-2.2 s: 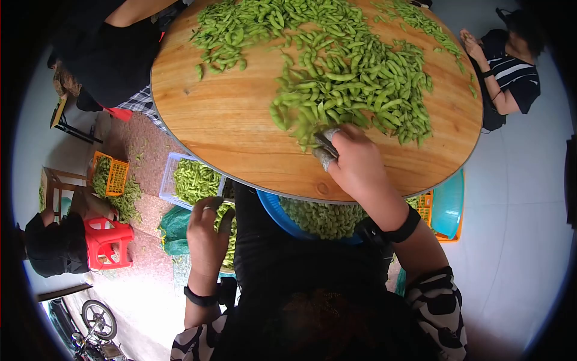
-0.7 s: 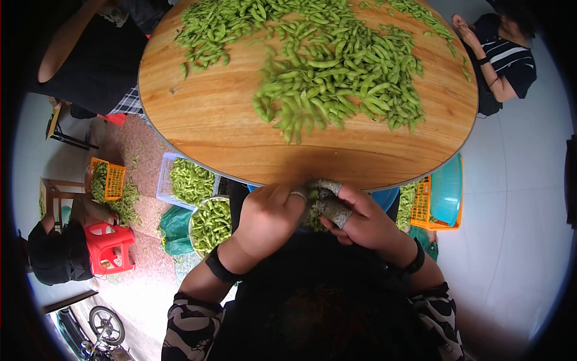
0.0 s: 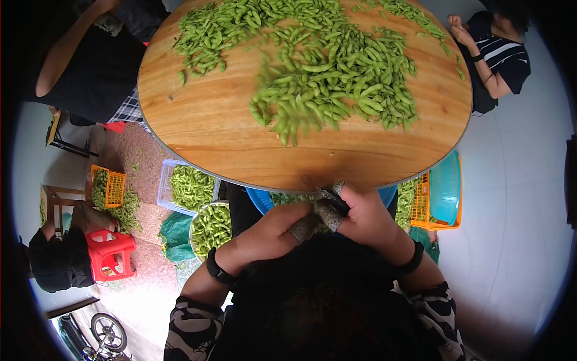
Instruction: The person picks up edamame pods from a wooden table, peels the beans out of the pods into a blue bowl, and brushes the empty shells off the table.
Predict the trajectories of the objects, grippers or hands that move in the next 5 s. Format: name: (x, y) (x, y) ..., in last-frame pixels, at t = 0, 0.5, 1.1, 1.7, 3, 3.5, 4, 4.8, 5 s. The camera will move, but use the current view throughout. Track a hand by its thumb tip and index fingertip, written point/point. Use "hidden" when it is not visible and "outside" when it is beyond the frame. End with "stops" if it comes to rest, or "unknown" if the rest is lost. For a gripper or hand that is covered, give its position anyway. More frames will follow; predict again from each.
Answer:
small dark peeling blade: (333, 199) (320, 203) (346, 162) (347, 191) (348, 189) (325, 159) (329, 150) (338, 180) (333, 187)
green edamame pod: (315, 217) (277, 198) hidden hidden hidden hidden hidden hidden hidden
green edamame pod: hidden hidden (321, 163) (328, 182) (320, 189) (197, 173) hidden hidden hidden
green edamame pod: hidden hidden hidden hidden hidden hidden (304, 167) (309, 179) (315, 186)
left hand: (309, 229)/(312, 223) (270, 215)/(268, 210) (290, 187)/(302, 164) (320, 205)/(330, 188) (315, 206)/(315, 201) (201, 188)/(192, 178) (308, 195)/(309, 181) (300, 192)/(309, 191) (311, 202)/(318, 194)
right hand: (323, 212)/(322, 184) (321, 207)/(322, 190) (333, 173)/(336, 160) (345, 209)/(330, 175) (336, 203)/(328, 183) (326, 177)/(327, 164) (309, 166)/(309, 157) (328, 194)/(321, 169) (329, 206)/(320, 170)

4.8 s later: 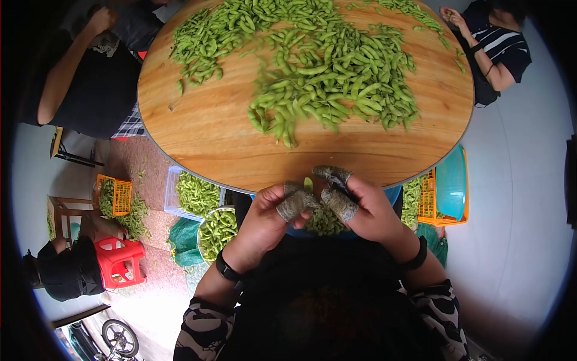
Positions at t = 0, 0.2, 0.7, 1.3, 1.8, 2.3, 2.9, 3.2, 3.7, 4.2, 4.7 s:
small dark peeling blade: (337, 185) (332, 192) (325, 196) (328, 193) (351, 195) (328, 227) (333, 196) (330, 206) (345, 147) (331, 132) (332, 178)
green edamame pod: (308, 185) (314, 192) (312, 195) (314, 192) (321, 200) (319, 228) (306, 216) hidden hidden hidden hidden
green edamame pod: hidden hidden hidden hidden hidden hidden hidden hidden (318, 133) (317, 129) (302, 172)
left hand: (299, 199)/(308, 197) (311, 208)/(318, 200) (300, 207)/(307, 200) (311, 208)/(307, 200) (314, 215)/(317, 208) (308, 242)/(311, 235) (300, 231)/(306, 221) (195, 189)/(190, 187) (290, 191)/(288, 174) (278, 187)/(287, 179) (263, 186)/(257, 167)
right hand: (328, 199)/(320, 174) (329, 211)/(318, 176) (326, 215)/(308, 194) (326, 207)/(313, 199) (337, 211)/(329, 192) (330, 237)/(332, 217) (340, 210)/(335, 188) (327, 216)/(323, 198) (335, 159)/(347, 149) (327, 145)/(335, 130) (310, 189)/(317, 168)

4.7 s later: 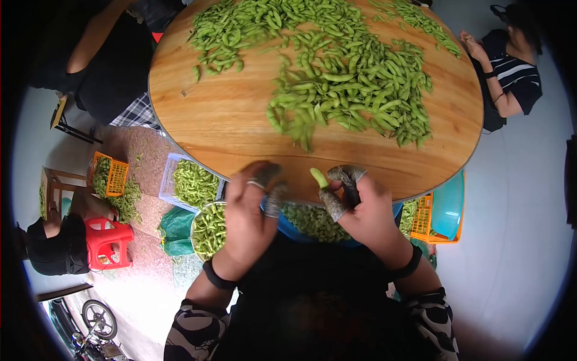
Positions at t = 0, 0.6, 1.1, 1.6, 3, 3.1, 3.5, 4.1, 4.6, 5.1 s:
small dark peeling blade: (350, 188) (333, 201) (335, 207) (353, 206) (343, 212) (347, 212) (356, 209) (368, 204) (348, 226) (361, 165)
green edamame pod: (320, 178) (317, 193) (319, 207) (327, 209) (323, 211) (324, 212) (322, 260) hidden hidden hidden
left hand: (279, 188)/(276, 168) (306, 207)/(314, 198) (317, 220)/(321, 212) (320, 217)/(314, 229) (315, 221)/(320, 220) (312, 217)/(318, 216) (318, 252)/(319, 254) (208, 196)/(199, 196) (270, 109)/(270, 100) (323, 195)/(319, 182)
right hand: (326, 196)/(336, 176) (333, 223)/(323, 195) (339, 221)/(324, 208) (340, 232)/(330, 211) (324, 225)/(332, 209) (326, 227)/(332, 209) (323, 262)/(330, 247) (357, 213)/(363, 200) (343, 232)/(350, 219) (341, 176)/(340, 175)

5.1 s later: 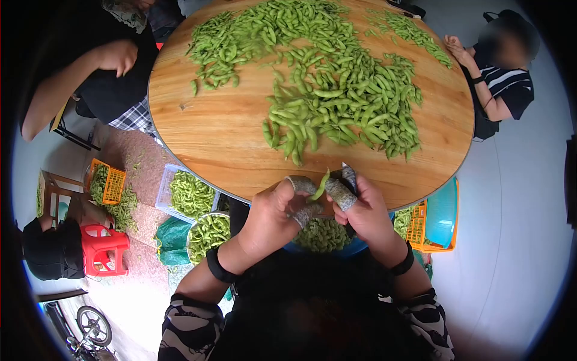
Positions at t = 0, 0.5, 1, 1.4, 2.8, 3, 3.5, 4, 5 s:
small dark peeling blade: (349, 178) (333, 209) (335, 209) (329, 213) (337, 217) (336, 216) (334, 218) (333, 219) (339, 209)
green edamame pod: (321, 186) (317, 199) (316, 202) (315, 212) (324, 213) (321, 212) (320, 217) (320, 220) (324, 226)
left hand: (312, 207)/(308, 194) (311, 217)/(319, 206) (308, 221)/(318, 212) (303, 227)/(308, 218) (311, 231)/(320, 217) (310, 229)/(318, 215) (314, 231)/(316, 225) (305, 231)/(323, 230) (322, 239)/(320, 247)
right hand: (329, 189)/(328, 187) (335, 230)/(324, 208) (336, 229)/(323, 198) (333, 232)/(315, 212) (339, 234)/(327, 202) (339, 234)/(326, 203) (335, 228)/(318, 216) (334, 234)/(322, 220) (330, 220)/(322, 217)

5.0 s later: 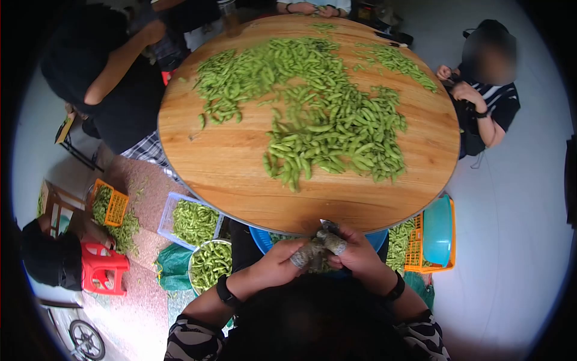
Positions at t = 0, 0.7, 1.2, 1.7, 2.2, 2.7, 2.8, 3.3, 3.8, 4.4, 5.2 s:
small dark peeling blade: (329, 227) (331, 228) (322, 237) (328, 228) (328, 228) (326, 224) (323, 232) (314, 242) (314, 240) (317, 228) (328, 220)
green edamame pod: (316, 242) (312, 235) (311, 239) (311, 240) (304, 241) (290, 230) (287, 229) (298, 236) (303, 238) (310, 253) (307, 237)
left hand: (315, 252)/(314, 261) (320, 250)/(313, 245) (307, 228)/(315, 235) (306, 239)/(311, 248) (304, 247)/(309, 237) (293, 243)/(299, 233) (295, 240)/(300, 229) (297, 248)/(303, 250) (300, 248)/(303, 246) (308, 262)/(311, 265) (308, 243)/(310, 238)
right hand: (322, 237)/(315, 235) (320, 243)/(318, 226) (318, 247)/(323, 228) (317, 241)/(315, 228) (314, 244)/(320, 237) (312, 244)/(312, 229) (316, 250)/(315, 234) (318, 259)/(307, 239) (315, 254)/(304, 242) (311, 244)/(305, 238) (315, 230)/(311, 232)

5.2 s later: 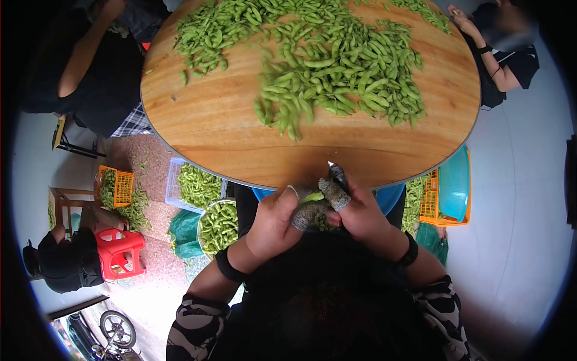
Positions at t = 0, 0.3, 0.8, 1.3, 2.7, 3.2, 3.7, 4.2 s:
small dark peeling blade: (337, 174) (339, 193) (329, 207) (328, 102) (331, 181) (337, 202) (350, 181) (343, 198)
green edamame pod: (313, 197) (314, 203) (295, 217) hidden hidden hidden hidden hidden
green edamame pod: hidden hidden hidden hidden (314, 173) (325, 202) (327, 188) (328, 212)
left hand: (314, 205)/(316, 198) (308, 212)/(314, 212) (291, 206)/(296, 204) (189, 182)/(171, 169) (310, 202)/(313, 186) (310, 216)/(318, 213) (314, 218)/(320, 203) (313, 222)/(320, 231)
right hand: (322, 187)/(318, 190) (327, 209)/(330, 186) (324, 214)/(328, 194) (338, 119)/(343, 104) (335, 209)/(321, 194) (341, 210)/(319, 202) (344, 209)/(338, 183) (336, 221)/(329, 206)

